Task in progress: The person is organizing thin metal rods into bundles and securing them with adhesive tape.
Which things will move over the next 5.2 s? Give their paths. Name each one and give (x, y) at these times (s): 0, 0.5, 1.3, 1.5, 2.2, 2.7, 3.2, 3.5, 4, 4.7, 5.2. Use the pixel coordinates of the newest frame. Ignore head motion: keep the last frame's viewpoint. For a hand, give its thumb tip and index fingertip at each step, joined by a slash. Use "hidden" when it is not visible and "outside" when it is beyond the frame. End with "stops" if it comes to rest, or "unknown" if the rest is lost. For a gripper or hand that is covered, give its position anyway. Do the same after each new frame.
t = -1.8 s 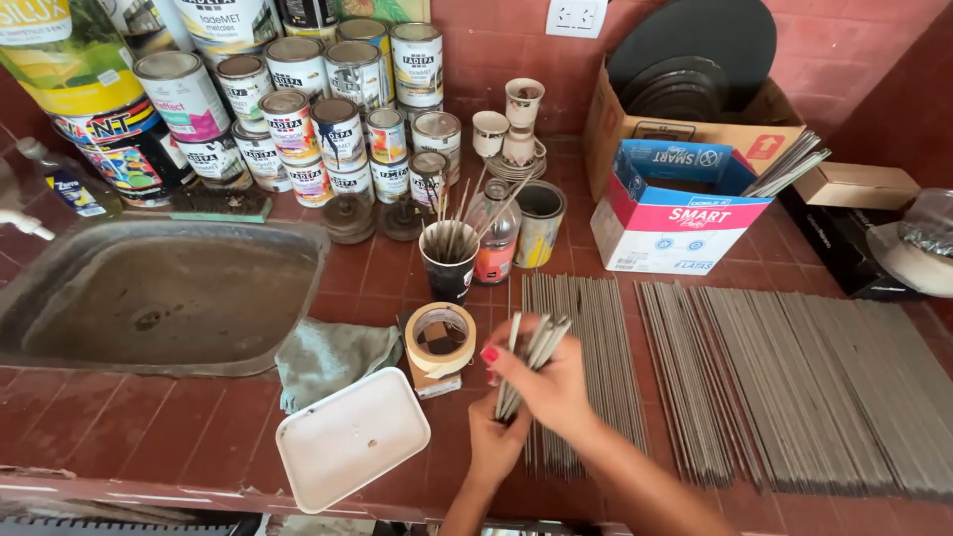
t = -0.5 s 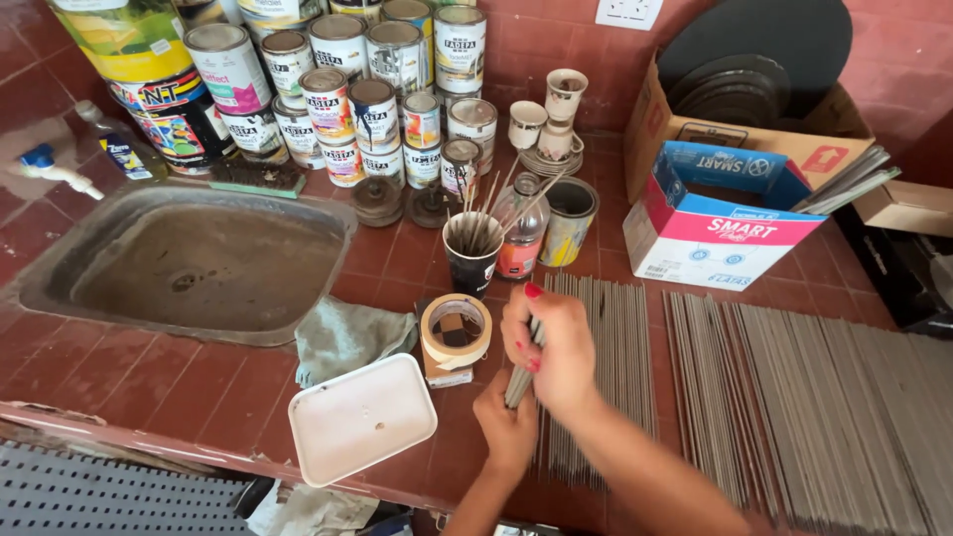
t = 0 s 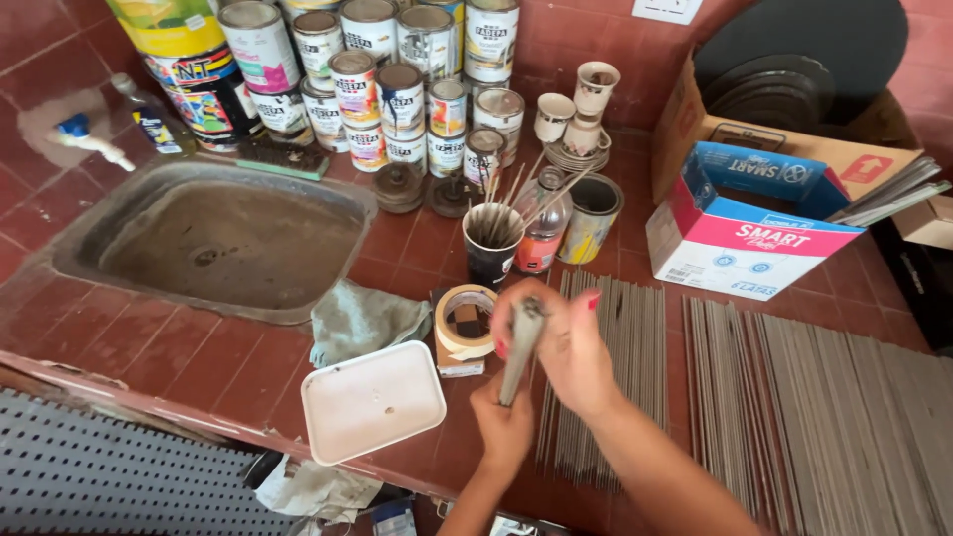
bundle of thin metal rods: (520, 354) (458, 366) (497, 369) (495, 377) (478, 369) (508, 376) (517, 374) (512, 370) (477, 376) (461, 368) (448, 371)
roll of masking tape: (468, 320) (471, 320) (578, 387) (574, 397) (567, 400) (598, 401) (596, 394) (598, 394) (593, 382) (584, 380) (576, 389)
strip of masking tape: hidden hidden hidden hidden hidden hidden hidden hidden hidden (544, 384) (524, 397)
left hand: (523, 384)/(528, 393) (492, 387)/(482, 368) (542, 400)/(542, 393) (542, 402)/(543, 397) (540, 398)/(525, 366) (554, 415)/(551, 400) (537, 400)/(538, 400) (535, 400)/(536, 404) (520, 395)/(519, 400) (512, 388)/(518, 373) (509, 391)/(510, 386)
right hand: (600, 290)/(506, 323) (486, 355)/(486, 344) (562, 417)/(563, 388) (559, 412)/(575, 389) (589, 406)/(581, 396) (572, 418)/(570, 413) (557, 411)/(557, 402) (560, 408)/(563, 403) (560, 410)/(548, 391) (584, 396)/(572, 387) (580, 413)/(564, 400)

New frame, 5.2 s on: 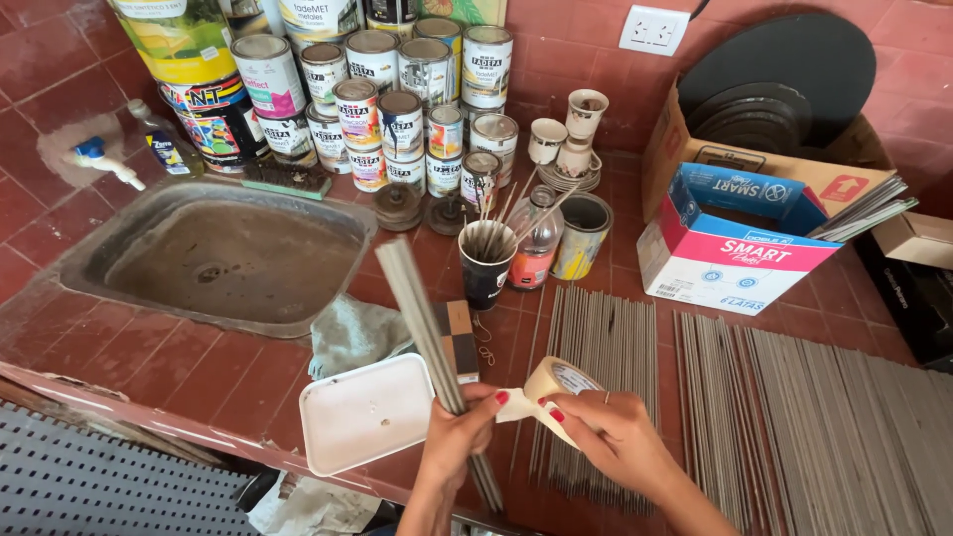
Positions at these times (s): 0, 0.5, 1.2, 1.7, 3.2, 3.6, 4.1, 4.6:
bundle of thin metal rods: (441, 380) (377, 378) (410, 374) (465, 365) (568, 384) (541, 383) stops
roll of masking tape: (564, 398) (512, 362) (454, 338) stops
strip of masking tape: (514, 405) (455, 387) (473, 400) (543, 377) (628, 223) (576, 385) (565, 384) (571, 390)
left hand: (500, 400)/(501, 396) (435, 390)/(437, 389) (455, 401)/(458, 399) (498, 393)/(510, 392) (546, 427)/(553, 462) (529, 417)/(544, 452) (529, 419)/(544, 454) (529, 421)/(550, 465)
right hand: (567, 420)/(551, 407) (502, 381)/(518, 310) (503, 358)/(488, 347) (564, 373)/(557, 363) (656, 279)/(653, 234) (567, 403)/(587, 369) (551, 404)/(575, 370) (544, 403)/(630, 360)

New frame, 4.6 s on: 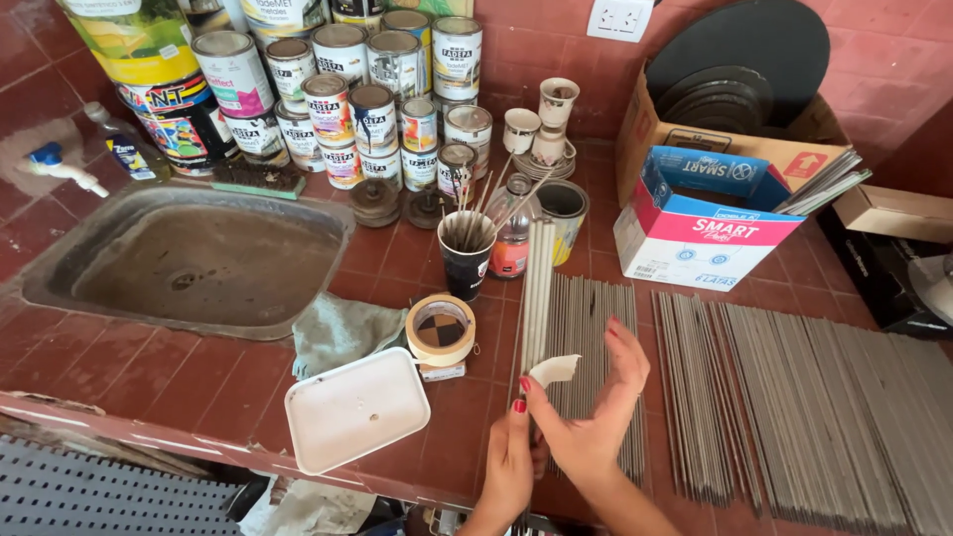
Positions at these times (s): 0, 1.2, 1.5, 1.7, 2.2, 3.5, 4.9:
bundle of thin metal rods: (530, 369) (561, 361) (557, 363) (557, 372) (537, 377) (413, 348) (486, 341)
roll of masking tape: (441, 329) (441, 329) (441, 329) (441, 329) (441, 329) (519, 382) (572, 358)
strip of masking tape: (554, 369) (549, 350) (546, 361) (555, 381) (535, 386) (419, 355) (488, 341)
strip of masking tape: hidden hidden hidden hidden hidden (483, 385) (516, 391)
left hand: (516, 405)/(538, 445) (544, 402)/(541, 410) (540, 403)/(544, 426) (537, 404)/(542, 446) (513, 410)/(522, 458) (459, 384)/(460, 383) (506, 383)/(513, 387)
right hand: (529, 384)/(609, 337) (575, 375)/(581, 355) (566, 381)/(572, 353) (563, 380)/(556, 350) (547, 376)/(524, 354) (510, 399)/(511, 334) (545, 391)/(524, 365)

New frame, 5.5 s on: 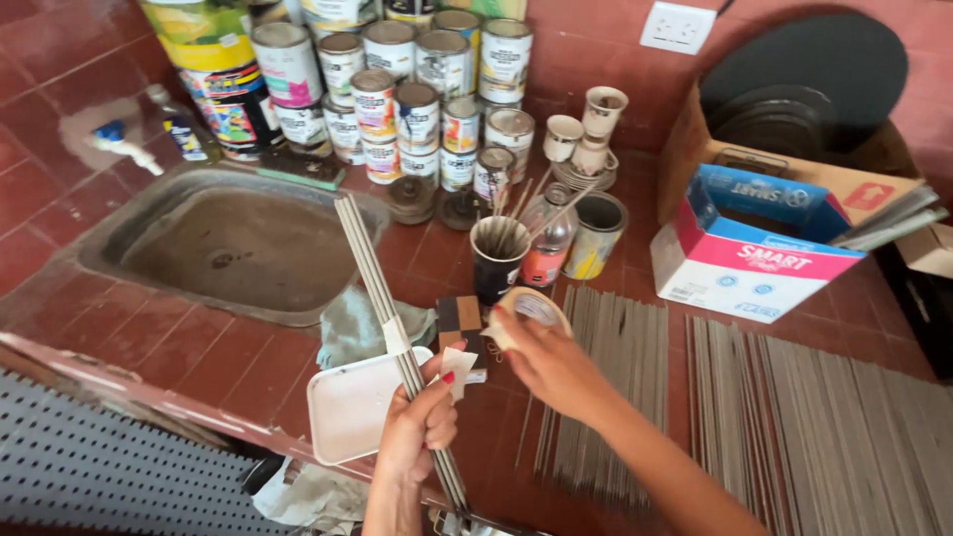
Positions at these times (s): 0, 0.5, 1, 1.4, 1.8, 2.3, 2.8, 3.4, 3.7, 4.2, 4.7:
bundle of thin metal rods: (399, 345) (422, 352) (495, 358) (520, 386) (505, 361) (504, 360) (485, 362) (470, 360) (450, 358) (443, 364) (508, 349)
roll of masking tape: (530, 320) (465, 329) stops
strip of masking tape: (457, 368) (449, 372) (504, 410) (557, 445) (539, 402) (536, 397) (521, 396) (508, 392) (493, 391) (492, 389) (580, 390)
small scrap of masking tape: hidden hidden (509, 358) (630, 314) (584, 373) (558, 414) (546, 420) hidden hidden hidden hidden
left hand: (447, 385)/(457, 348) (448, 393)/(454, 364) (494, 413)/(499, 392) (542, 454)/(567, 446) (541, 420)/(548, 398) (548, 415)/(549, 398) (543, 419)/(535, 391) (523, 423)/(514, 382) (499, 421)/(493, 383) (489, 422)/(489, 380) (515, 396)/(515, 377)
right hand: (513, 356)/(500, 308) (484, 335)/(482, 320) (506, 373)/(509, 370) (636, 328)/(652, 336) (591, 391)/(607, 395) (558, 414)/(552, 389) (562, 407)/(537, 410) (568, 408)/(564, 397) (527, 386)/(518, 378) (517, 400)/(499, 373) (594, 395)/(591, 363)

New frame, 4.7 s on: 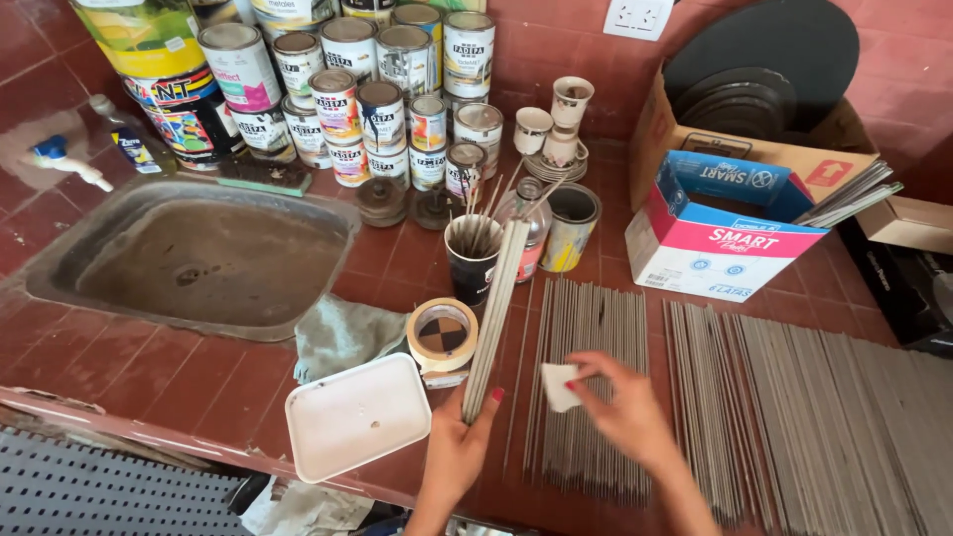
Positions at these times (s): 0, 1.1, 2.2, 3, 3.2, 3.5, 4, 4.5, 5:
bundle of thin metal rods: (485, 350) (512, 370) (536, 373) (530, 373) (530, 368) (558, 377) (566, 376) (584, 390) (576, 361)
strip of masking tape: (560, 386) (552, 407) (572, 376) (554, 363) (557, 361) (596, 384) (598, 378) (594, 400) (583, 358)
left hand: (495, 398)/(494, 378) (519, 392)/(504, 420) (559, 417)/(541, 456) (552, 415)/(543, 451) (549, 419)/(535, 454) (561, 450)/(549, 473) (566, 445)/(549, 455) (583, 452)/(563, 481) (554, 422)/(548, 446)
right hand: (574, 390)/(569, 358) (565, 401)/(561, 387) (566, 390)/(573, 272) (545, 380)/(559, 267) (556, 400)/(548, 395) (559, 460)/(544, 415) (570, 464)/(557, 416) (630, 427)/(614, 377) (585, 396)/(600, 368)

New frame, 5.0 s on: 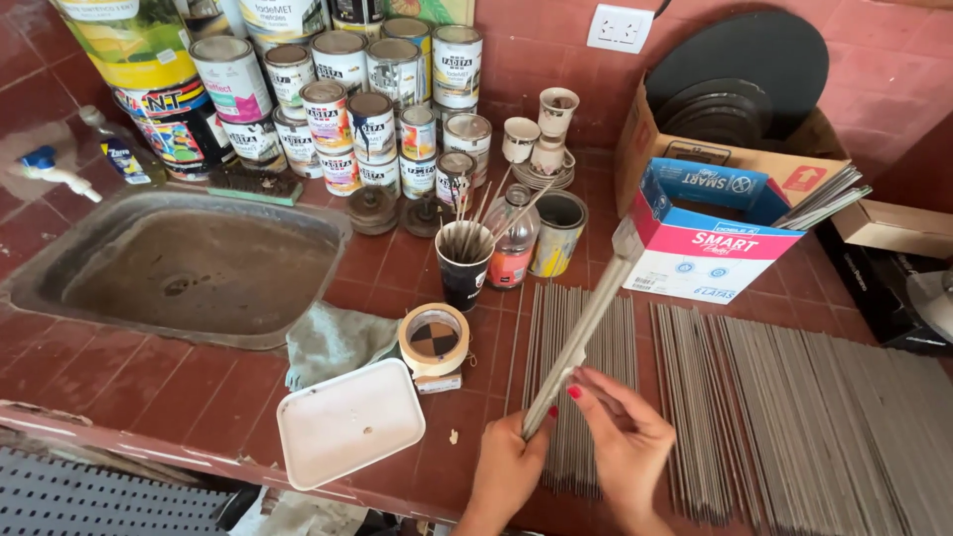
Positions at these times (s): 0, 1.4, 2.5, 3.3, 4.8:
bundle of thin metal rods: (566, 365) (570, 387) (566, 384) (581, 407) (657, 367)
strip of masking tape: (572, 362) (573, 384) (566, 383) hidden (660, 365)
left hand: (544, 426)/(539, 450) (581, 449)/(559, 465) (576, 443)/(557, 465) (535, 436)/(538, 412) (514, 401)/(535, 433)
right hand: (575, 399)/(589, 371) (571, 388)/(557, 363) (642, 314)/(539, 320) (619, 347)/(611, 379) (795, 298)/(780, 253)

